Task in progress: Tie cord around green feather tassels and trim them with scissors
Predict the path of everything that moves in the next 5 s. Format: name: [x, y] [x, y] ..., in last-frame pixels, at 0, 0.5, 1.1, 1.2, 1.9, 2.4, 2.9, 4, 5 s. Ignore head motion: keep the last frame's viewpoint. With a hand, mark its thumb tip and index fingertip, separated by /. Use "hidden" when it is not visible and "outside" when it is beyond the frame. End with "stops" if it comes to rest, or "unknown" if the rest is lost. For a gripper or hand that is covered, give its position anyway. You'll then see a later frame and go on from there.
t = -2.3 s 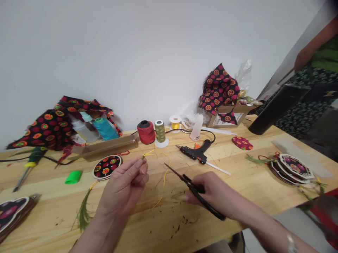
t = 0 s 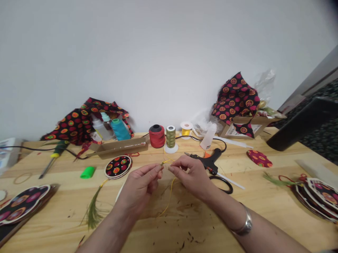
green tassel with yellow cord: [162, 165] [163, 166] [163, 167] [165, 168] [167, 169] [168, 170] [168, 171] [170, 172] [170, 169]
left hand: [162, 166]/[163, 173] [163, 167]/[162, 177] [163, 168]/[162, 175] [164, 169]/[164, 176] [166, 170]/[168, 174] [167, 170]/[169, 175] [167, 171]/[170, 173] [167, 174]/[171, 175] [167, 173]/[170, 170]
right hand: [171, 168]/[171, 173] [163, 203]/[163, 198] [178, 168]/[164, 174] [176, 171]/[164, 177] [169, 174]/[170, 177] [171, 176]/[172, 180] [171, 177]/[172, 181] [171, 175]/[173, 181] [169, 175]/[170, 179]

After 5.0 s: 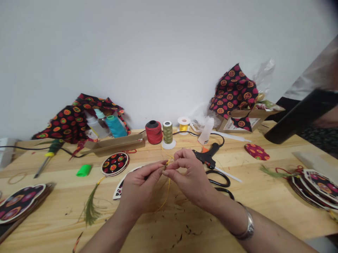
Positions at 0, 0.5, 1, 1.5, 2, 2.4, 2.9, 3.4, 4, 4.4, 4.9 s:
right hand: [166, 171]/[167, 174] [164, 172]/[167, 173] [175, 157]/[172, 163] [167, 169]/[165, 165] [167, 167]/[164, 167] [167, 166]/[165, 168] [166, 168]/[163, 170] [165, 170]/[162, 173] [164, 173]/[161, 173] [165, 172]/[161, 173] [165, 176]/[163, 182]

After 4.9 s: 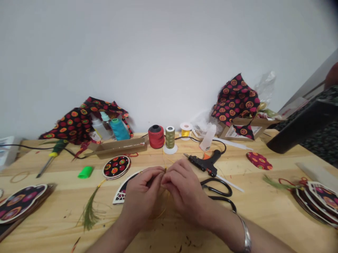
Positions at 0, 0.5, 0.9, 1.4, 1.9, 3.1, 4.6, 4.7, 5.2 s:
left hand: [163, 174]/[166, 175] [159, 168]/[160, 169] [159, 167]/[161, 168] [162, 170]/[162, 169] [165, 173]/[166, 173] [164, 180]/[173, 175] [162, 169]/[162, 177] [162, 170]/[162, 176] [164, 173]/[166, 174]
right hand: [167, 181]/[164, 188] [164, 201]/[155, 207] [164, 196]/[165, 203] [168, 174]/[165, 175] [168, 174]/[166, 179] [166, 175]/[165, 176] [162, 200]/[157, 210] [162, 200]/[158, 208] [162, 205]/[160, 210]

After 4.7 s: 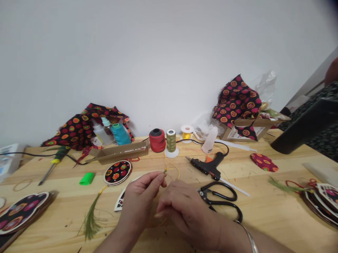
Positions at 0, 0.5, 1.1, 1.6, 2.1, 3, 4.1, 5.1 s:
black scissors: [211, 196] [211, 196] [211, 196] [211, 196] [211, 196] [211, 196] [266, 189] [268, 189]
green tassel with yellow cord: [165, 173] [167, 176] [165, 173] [171, 177] [170, 180] [158, 168] [160, 170] [174, 175]
left hand: [164, 175]/[164, 182] [166, 179]/[168, 179] [164, 177]/[167, 180] [168, 182]/[172, 180] [167, 184]/[171, 184] [159, 169]/[161, 175] [159, 170]/[164, 175] [174, 180]/[177, 188]
right hand: [164, 207]/[161, 216] [165, 213]/[162, 219] [169, 184]/[168, 173] [177, 181]/[181, 193] [173, 192]/[180, 202] [162, 233]/[165, 245] [270, 193]/[262, 191] [172, 177]/[176, 184]

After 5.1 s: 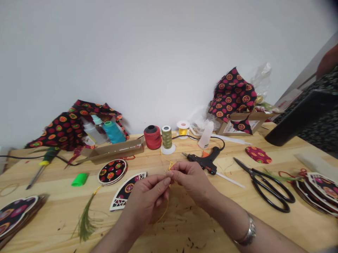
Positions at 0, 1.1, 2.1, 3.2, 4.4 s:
green tassel with yellow cord: [170, 172] [187, 155] [159, 178] [159, 178] [175, 190]
left hand: [170, 178]/[173, 185] [178, 190]/[185, 206] [166, 175]/[164, 188] [164, 171]/[166, 178] [146, 163]/[145, 156]
right hand: [168, 174]/[172, 182] [188, 151]/[191, 157] [160, 203]/[164, 197] [164, 178]/[166, 192] [179, 198]/[192, 210]

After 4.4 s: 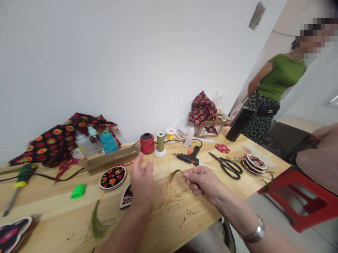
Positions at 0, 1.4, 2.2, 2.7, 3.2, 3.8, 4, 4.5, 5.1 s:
black scissors: [226, 164] [226, 164] [226, 165] [233, 160] [227, 168] [210, 183] [210, 184] [211, 184] [231, 165]
green tassel with yellow cord: [177, 172] [184, 191] [183, 190] [182, 189] [183, 188] [188, 194] [188, 195] [186, 194] [161, 184]
left hand: [154, 159]/[150, 155] [186, 178]/[187, 183] [184, 181]/[185, 193] [184, 179]/[185, 192] [184, 179]/[185, 191] [191, 180]/[192, 186] [190, 180]/[193, 185] [190, 180]/[194, 190] [157, 170]/[162, 172]
right hand: [182, 174]/[189, 181] [191, 207]/[192, 215] [232, 167]/[229, 162] [235, 164]/[233, 161] [224, 177]/[222, 171] [213, 202]/[210, 197] [212, 201]/[214, 199] [211, 196]/[212, 204] [229, 165]/[236, 173]

